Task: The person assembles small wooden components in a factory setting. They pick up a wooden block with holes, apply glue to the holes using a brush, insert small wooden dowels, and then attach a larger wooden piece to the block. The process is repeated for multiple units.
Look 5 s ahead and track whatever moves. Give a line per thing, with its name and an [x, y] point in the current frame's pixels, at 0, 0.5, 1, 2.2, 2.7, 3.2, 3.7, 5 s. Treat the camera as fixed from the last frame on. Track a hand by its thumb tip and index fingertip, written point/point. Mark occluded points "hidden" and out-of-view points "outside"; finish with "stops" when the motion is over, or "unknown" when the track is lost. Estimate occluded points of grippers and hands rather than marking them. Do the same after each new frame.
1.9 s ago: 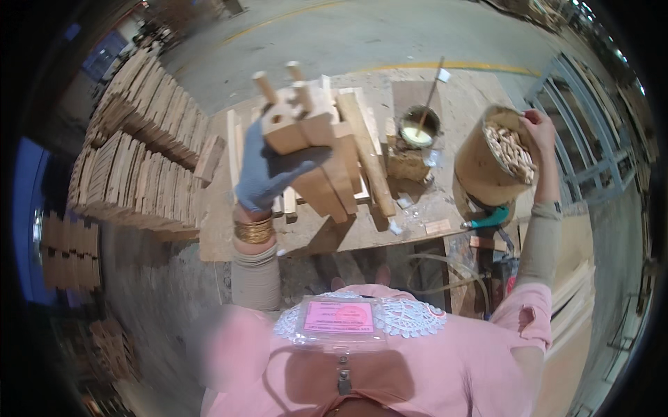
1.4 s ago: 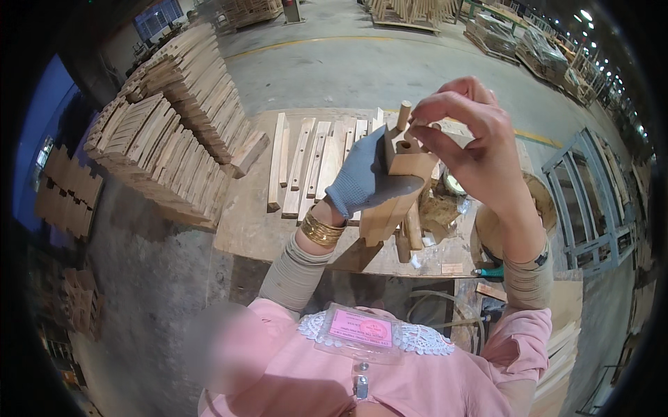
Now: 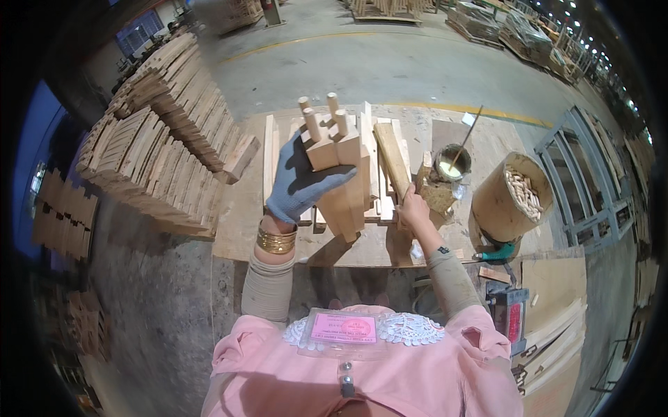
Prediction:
bundle of curved wooden rails: [339, 177] [344, 178] [347, 182] [328, 173] hidden [561, 384] [557, 375] hidden
long wooden striking stick: [395, 167] [369, 99] [374, 84] hidden hidden hidden hidden [381, 190]
small wooden dowel: [311, 122] [344, 121] [354, 128] hidden hidden hidden hidden hidden
left hand: [356, 171]/[346, 138] [364, 166]/[349, 130] [367, 174]/[356, 138] [294, 150]/[295, 124] unknown
right hand: [396, 203]/[412, 188] [487, 182]/[465, 111] [498, 170]/[470, 92] [339, 258]/[378, 205] [546, 349]/[590, 372] [561, 371]/[568, 383] [554, 364]/[557, 375] unknown

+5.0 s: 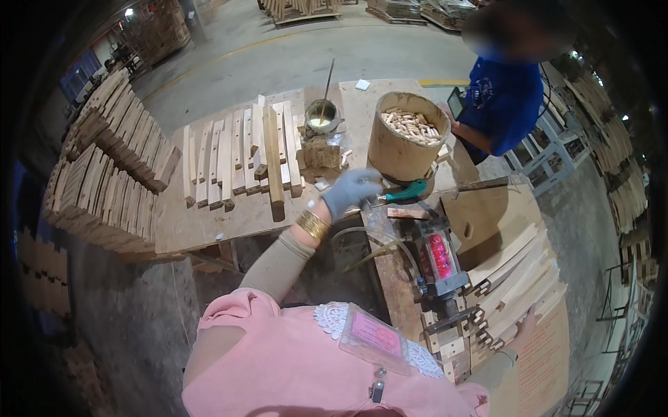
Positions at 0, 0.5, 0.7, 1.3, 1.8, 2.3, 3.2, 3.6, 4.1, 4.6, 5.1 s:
bundle of curved wooden rails: hidden [526, 306] [529, 307] [526, 299] [515, 298] stops
long wooden striking stick: [272, 156] [272, 156] [272, 156] [272, 156] [272, 156] [265, 141] stops
bundle of drilled wooden rails: [257, 138] [257, 138] [257, 138] [257, 138] [257, 138] [257, 138] [259, 140] [206, 134] [147, 174] [169, 179] [201, 151]
left hand: [377, 187]/[378, 181] [403, 240]/[406, 236] [395, 230]/[400, 228] [372, 222]/[378, 222] [268, 197]/[278, 195] [194, 175]/[203, 173] [260, 130]/[254, 139] [191, 129]/[203, 126] [144, 170]/[157, 165] [165, 173]/[176, 171] [191, 154]/[198, 141]

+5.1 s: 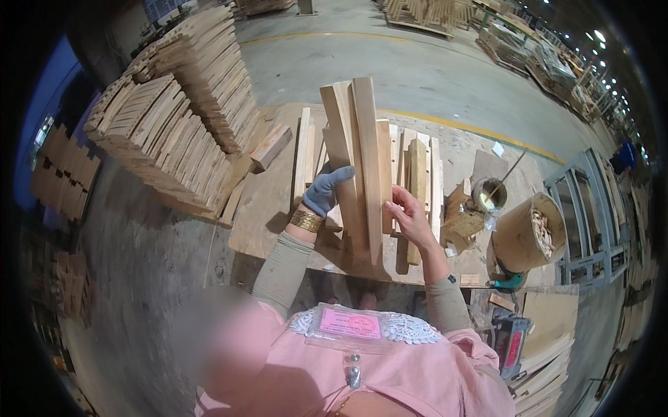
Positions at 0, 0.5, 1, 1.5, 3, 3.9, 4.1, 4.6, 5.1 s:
bundle of drilled wooden rails: [358, 169] [364, 197] [387, 205] [395, 199] [451, 210] [444, 211] stops
thin glue brush: [508, 172] [508, 172] [508, 172] [508, 172] [509, 202] [549, 161] [551, 156] [559, 150] [550, 156]
left hand: [352, 172]/[358, 156] [357, 191]/[363, 148] [365, 171]/[375, 142] [372, 144]/[380, 138] [456, 213]/[459, 171] [463, 218]/[466, 174] stops
right hand: [386, 204]/[384, 190] [381, 231]/[396, 200] [384, 231]/[411, 190] [513, 171]/[522, 175] [520, 200]/[513, 203] [555, 148]/[548, 154] [546, 147]/[538, 153] [563, 134]/[553, 138] [538, 148]/[532, 156]

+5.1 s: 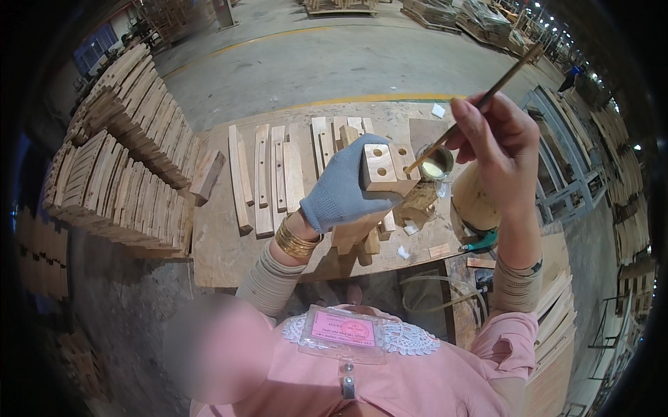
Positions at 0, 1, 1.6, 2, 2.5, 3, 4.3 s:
thin glue brush: [476, 107] [445, 138] [484, 136] [459, 90] [436, 74] [457, 127] [462, 104]
right hand: [458, 102]/[455, 114] [439, 141]/[445, 144] [492, 125]/[484, 133] [458, 78]/[448, 86] [414, 77]/[416, 89] [452, 123]/[454, 127] [444, 98]/[439, 109]

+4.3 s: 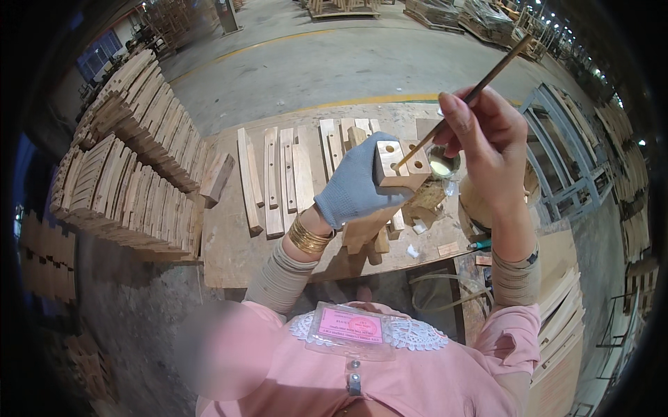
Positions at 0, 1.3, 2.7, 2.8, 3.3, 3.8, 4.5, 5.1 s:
bundle of drilled wooden rails: [383, 198] [350, 174] [345, 184] [352, 186] [395, 221] [404, 222] [403, 208] [401, 203]
thin glue brush: [466, 101] [487, 144] stops
small wooden dowel: hidden hidden hidden hidden [482, 157] [445, 171] [423, 155] [419, 152]
left hand: [410, 193]/[401, 148] [345, 170]/[355, 153] [325, 155]/[334, 148] [334, 155]/[341, 144] [415, 216]/[412, 165] [427, 222]/[428, 176] [419, 211]/[416, 163] [412, 207]/[406, 155]
right hand: [448, 96]/[443, 107] [490, 150]/[492, 149] [487, 166]/[486, 164] [491, 165]/[491, 161] [485, 155]/[485, 143] [452, 166]/[456, 164] [527, 161]/[523, 153] [521, 164]/[521, 159]

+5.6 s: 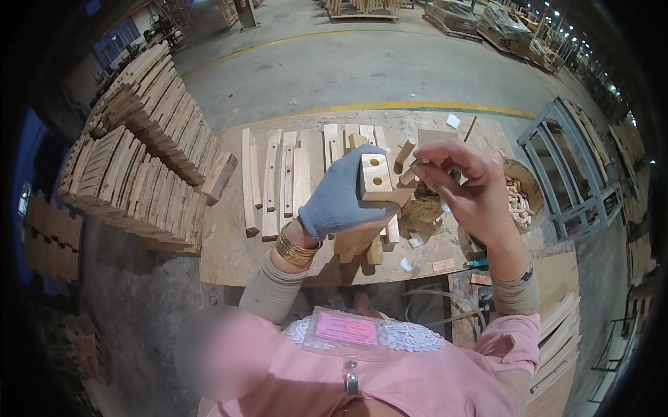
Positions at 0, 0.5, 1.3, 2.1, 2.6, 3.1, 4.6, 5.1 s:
bundle of drilled wooden rails: [373, 211] [369, 213] [366, 202] [363, 211] [364, 206] [364, 197] [361, 211] [363, 209]
small wooden dowel: [405, 152] [399, 152] [380, 147] hidden hidden [366, 134] hidden hidden
small wooden dowel: [409, 174] [402, 175] [381, 164] hidden hidden [365, 155] hidden hidden
small wooden dowel: hidden hidden [519, 192] [365, 152] [355, 147] [340, 140] hidden [356, 130]
small wooden dowel: hidden hidden hidden hidden hidden hidden [367, 170] [356, 151]
left hand: [396, 210]/[389, 162] [391, 211]/[388, 166] [374, 206]/[366, 157] [389, 208]/[384, 157] [382, 199]/[376, 157] [371, 196]/[362, 149] [390, 200]/[381, 155] [378, 192]/[372, 149]
right hand: [422, 169]/[422, 161] [413, 171]/[412, 164] [514, 184]/[513, 180] [373, 145]/[368, 138] [372, 142]/[374, 116] [520, 182]/[520, 178] [389, 160]/[383, 159] [391, 138]/[390, 119]

